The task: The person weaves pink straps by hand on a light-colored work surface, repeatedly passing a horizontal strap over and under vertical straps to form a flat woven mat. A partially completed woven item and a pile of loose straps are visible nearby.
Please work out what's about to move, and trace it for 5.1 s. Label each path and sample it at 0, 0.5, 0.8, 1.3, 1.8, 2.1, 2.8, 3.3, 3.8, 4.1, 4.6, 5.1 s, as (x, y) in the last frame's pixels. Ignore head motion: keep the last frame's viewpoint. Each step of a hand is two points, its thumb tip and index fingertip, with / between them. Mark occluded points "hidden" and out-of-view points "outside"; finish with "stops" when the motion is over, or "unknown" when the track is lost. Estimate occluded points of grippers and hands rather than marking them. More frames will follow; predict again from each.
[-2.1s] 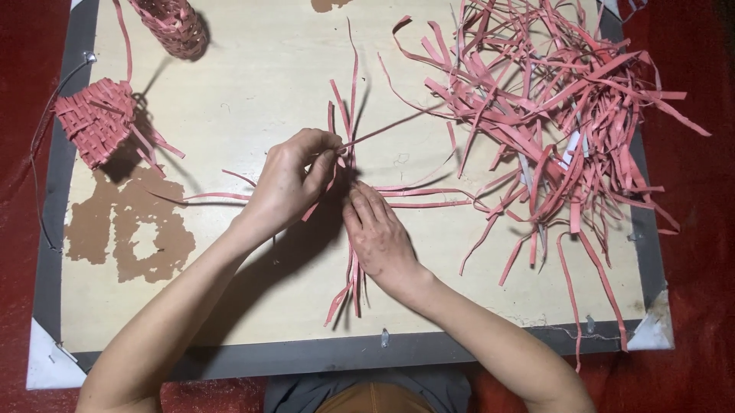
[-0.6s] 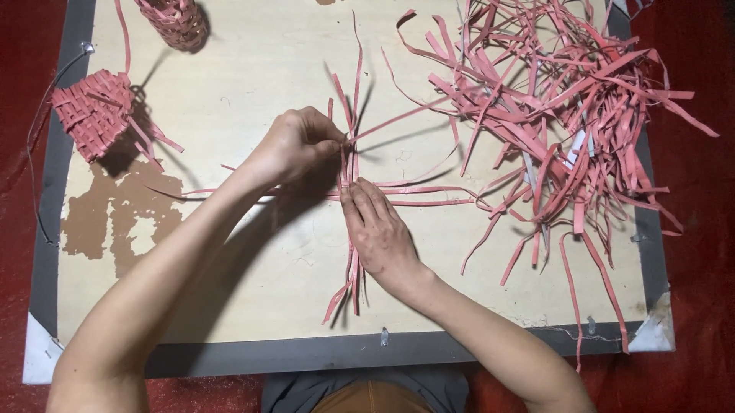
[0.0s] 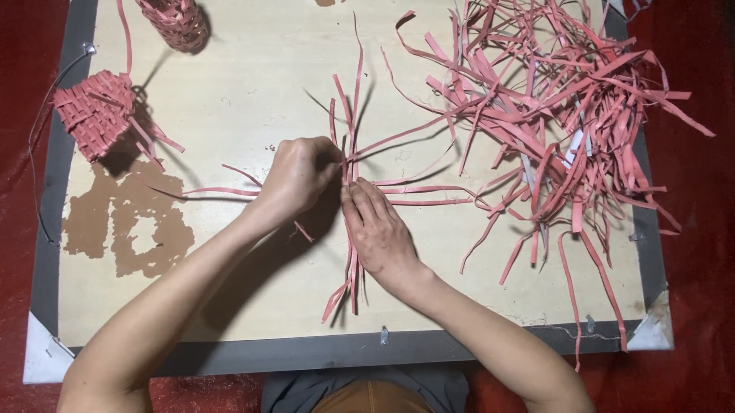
long pink strap: (347, 159) (341, 171) (339, 171) (341, 175) (345, 172) (343, 175) (341, 174) (342, 173) (343, 175) (337, 175) (345, 174) (344, 174)
left hand: (333, 169)/(340, 160) (322, 171)/(328, 155) (323, 174)/(328, 161) (325, 172)/(335, 173) (328, 186)/(339, 179) (340, 287)/(378, 234) (322, 228)/(339, 178) (353, 224)/(348, 182) stops
right hand: (356, 217)/(344, 192) (357, 216)/(342, 191) (358, 215)/(341, 186) (359, 220)/(339, 192) (357, 222)/(346, 196) (343, 230)/(334, 186) (377, 217)/(360, 163) (375, 212)/(358, 156) (400, 200)/(382, 171) (383, 175)/(365, 132) (341, 129)/(341, 119) (359, 136)/(361, 144)

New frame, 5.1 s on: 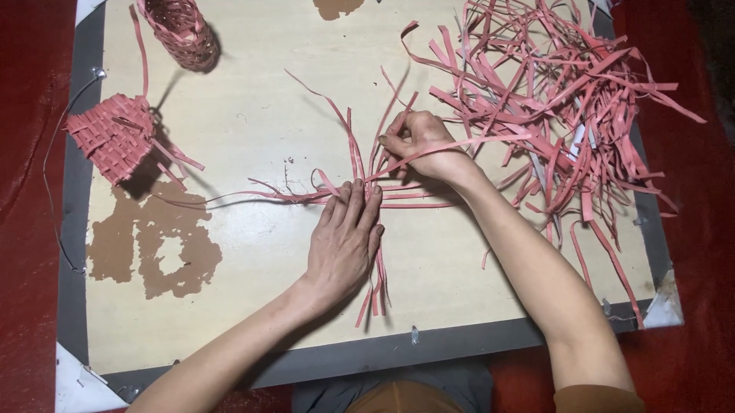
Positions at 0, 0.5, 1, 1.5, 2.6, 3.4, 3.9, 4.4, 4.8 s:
left hand: (381, 226)/(379, 189) (382, 228)/(380, 190) (381, 229)/(379, 191) (384, 228)/(372, 194) (383, 227)/(371, 194) (365, 214)/(358, 194) (368, 214)/(366, 181) stops
right hand: (381, 143)/(384, 150) (416, 179)/(414, 180) (374, 151)/(379, 116) (388, 198)/(387, 179) (386, 211)/(382, 185) (380, 206)/(379, 185) stops

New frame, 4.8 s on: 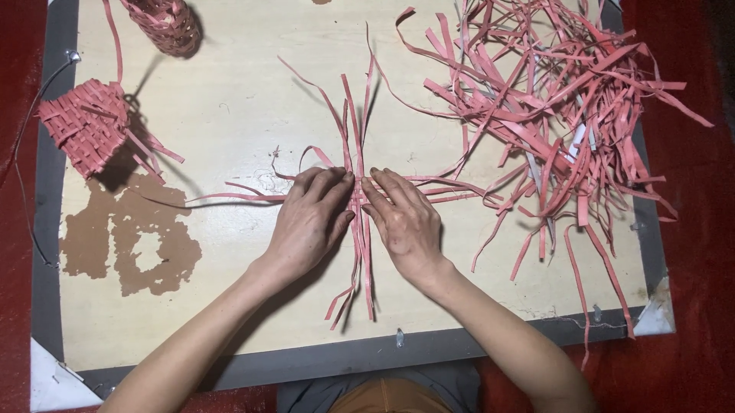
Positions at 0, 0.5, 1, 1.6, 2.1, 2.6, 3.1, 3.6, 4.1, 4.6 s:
left hand: (353, 211)/(353, 178) (356, 220)/(351, 179) (348, 215)/(347, 175) (347, 202)/(349, 178) (346, 205)/(348, 181) (341, 202)/(346, 192) (341, 200)/(346, 190) (342, 199)/(341, 184) (343, 198)/(343, 181) (331, 198)/(335, 194)

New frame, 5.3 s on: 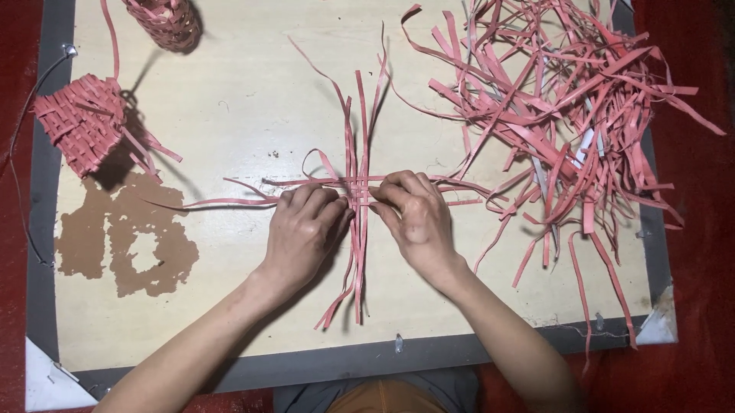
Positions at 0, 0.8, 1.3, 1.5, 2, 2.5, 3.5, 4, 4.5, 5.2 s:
left hand: (345, 210)/(343, 206) (332, 204)/(338, 196) (325, 204)/(342, 192) (320, 204)/(341, 192) (329, 207)/(340, 193) (339, 207)/(341, 190) (322, 205)/(341, 180) (357, 216)/(342, 182) (347, 225)/(341, 182) (346, 220)/(348, 183)
right hand: (371, 206)/(373, 197) (370, 207)/(373, 192) (369, 206)/(368, 192) (368, 205)/(369, 191) (367, 205)/(368, 193) (370, 205)/(374, 171) (367, 207)/(370, 184) (366, 213)/(372, 187) (364, 219)/(371, 186) (357, 228)/(363, 181)

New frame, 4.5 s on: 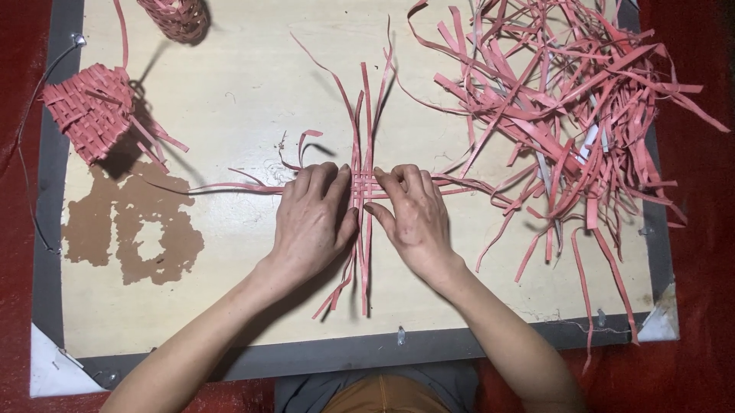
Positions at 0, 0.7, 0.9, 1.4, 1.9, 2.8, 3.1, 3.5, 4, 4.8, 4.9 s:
left hand: (352, 214)/(347, 171) (350, 209)/(353, 172) (350, 209)/(356, 170) (347, 209)/(356, 172) (349, 212)/(356, 171) (348, 211)/(349, 173) (339, 203)/(353, 183) (336, 206)/(343, 200) (338, 207)/(353, 180) (342, 190)/(351, 171) (343, 191)/(350, 171)
right hand: (369, 208)/(376, 175) (362, 217)/(368, 170) (364, 217)/(368, 170) (360, 216)/(368, 171) (366, 218)/(368, 171) (370, 210)/(373, 169) (382, 197)/(376, 168) (373, 217)/(352, 186) (373, 217)/(358, 192) (368, 195)/(377, 166) (368, 196)/(377, 165)

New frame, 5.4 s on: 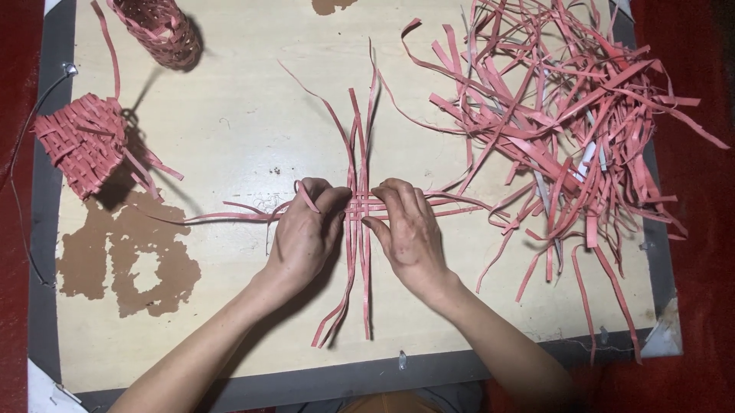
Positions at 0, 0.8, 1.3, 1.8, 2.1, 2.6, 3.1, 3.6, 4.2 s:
left hand: (341, 216)/(347, 195) (339, 222)/(346, 198) (343, 220)/(348, 198) (329, 225)/(339, 207) (333, 216)/(335, 207) (333, 214)/(339, 208) (332, 218)/(339, 210) (336, 224)/(340, 216) (333, 223)/(339, 217)
right hand: (364, 220)/(374, 193) (365, 223)/(372, 202) (366, 219)/(372, 202) (366, 222)/(371, 203) stops

